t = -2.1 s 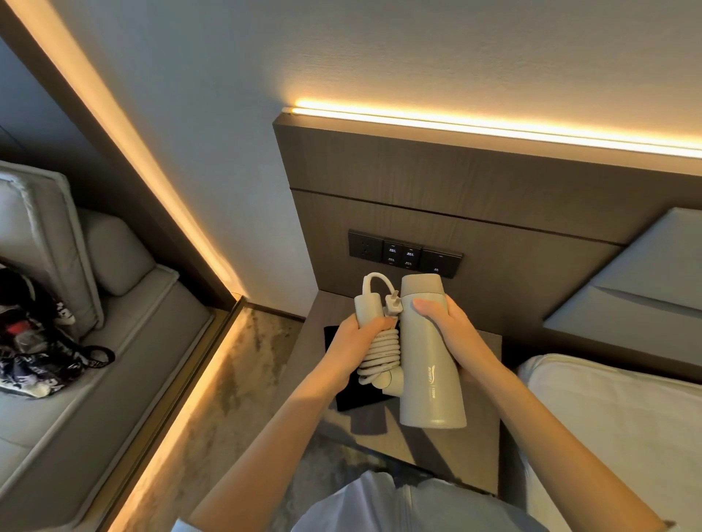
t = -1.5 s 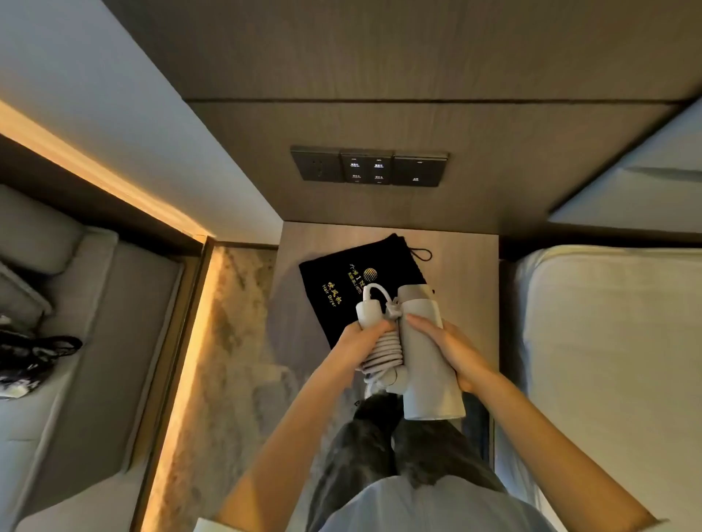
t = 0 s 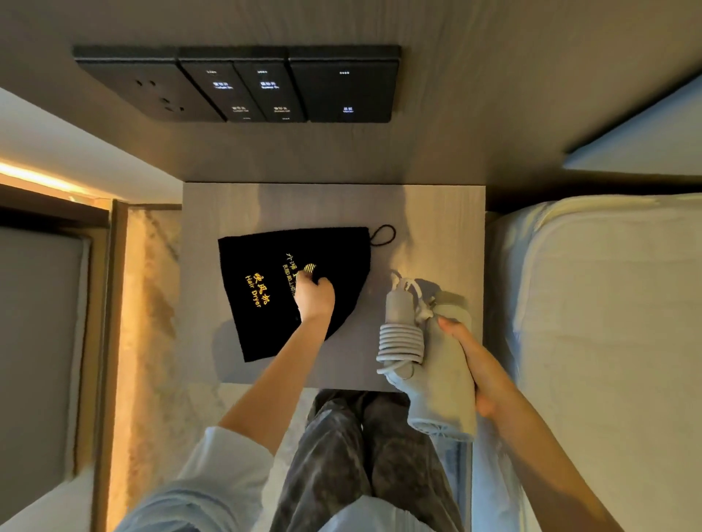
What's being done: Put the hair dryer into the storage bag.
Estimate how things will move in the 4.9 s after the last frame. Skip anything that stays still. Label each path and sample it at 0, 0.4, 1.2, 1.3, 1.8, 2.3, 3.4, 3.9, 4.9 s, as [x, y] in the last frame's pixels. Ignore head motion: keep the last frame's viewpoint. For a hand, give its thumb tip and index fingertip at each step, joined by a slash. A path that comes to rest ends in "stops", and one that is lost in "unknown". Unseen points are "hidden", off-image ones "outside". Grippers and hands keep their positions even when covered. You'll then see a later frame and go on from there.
white hair dryer with coiled cord: [430, 362] [389, 418] [356, 452] [343, 453] [193, 512] outside outside hidden hidden
black drawstring storage bag: [291, 283] [288, 330] outside outside hidden hidden outside outside hidden
left hand: [319, 283]/[316, 277] [297, 315]/[303, 312] [278, 530]/[296, 463] [272, 531]/[282, 475] [72, 506]/outside outside outside outside unknown
right hand: [436, 321]/[420, 329] [355, 365]/[363, 360] [350, 385]/[340, 377] [345, 388]/[335, 375] [355, 443]/[329, 424] [261, 457]/[284, 429] [338, 500]/[326, 509] [355, 477]/[341, 477] unknown

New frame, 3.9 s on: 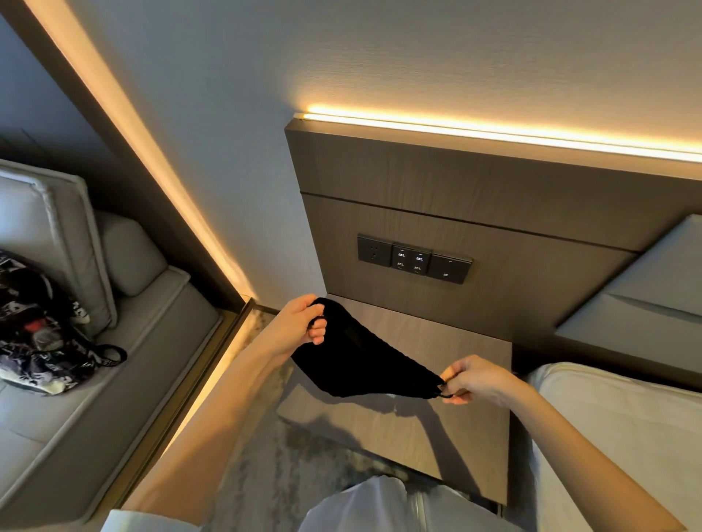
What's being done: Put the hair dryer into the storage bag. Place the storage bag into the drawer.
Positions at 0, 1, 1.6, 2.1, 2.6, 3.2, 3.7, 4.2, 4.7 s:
black drawstring storage bag: [362, 360] [375, 376] [382, 368] [369, 393] [379, 396] [438, 348] [417, 359] [408, 372] [413, 374]
left hand: [322, 306]/[315, 313] [352, 294]/[345, 312] [383, 265]/[393, 271] [392, 262]/[392, 281] [407, 266]/[399, 279] [436, 308]/[430, 313] [370, 360]/[367, 363] [363, 379]/[350, 382] [399, 383]/[385, 340]
right hand: [442, 391]/[436, 390] [385, 294]/[368, 298] [385, 272]/[376, 268] [354, 358]/[371, 317] [366, 338]/[371, 341] [454, 476]/[457, 467] [484, 509]/[481, 516] [483, 484]/[495, 496] [485, 486]/[495, 497]

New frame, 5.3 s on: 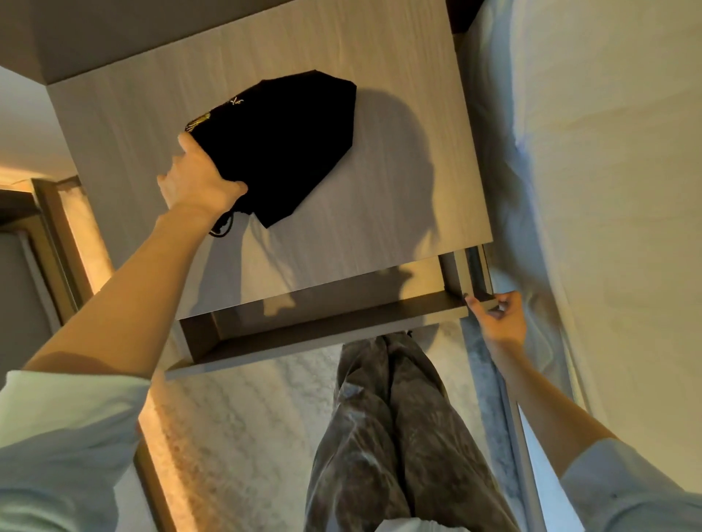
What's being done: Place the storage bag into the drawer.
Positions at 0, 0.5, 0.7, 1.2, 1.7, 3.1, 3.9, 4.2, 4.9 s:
black drawstring storage bag: [280, 145] [281, 157] [291, 176] [255, 349] [267, 372] [245, 353] [245, 353] [245, 353] hidden
wooden nightstand drawer: [329, 318] [338, 345] [340, 345] [352, 351] [352, 351] [347, 352] [342, 341] [328, 318] hidden
left hand: [242, 183]/[191, 146] [220, 184]/[213, 186] [248, 220]/[245, 221] [222, 405]/[223, 421] [257, 421]/[254, 419] [193, 401]/[179, 398] [182, 419]/[185, 416] [164, 371]/[161, 369] [140, 300]/[138, 308]
right hand: [466, 296]/[489, 300] [481, 368]/[506, 363] [481, 373]/[506, 369] [392, 240]/[401, 202] [279, 221]/[287, 181] [249, 236]/[259, 197] stops

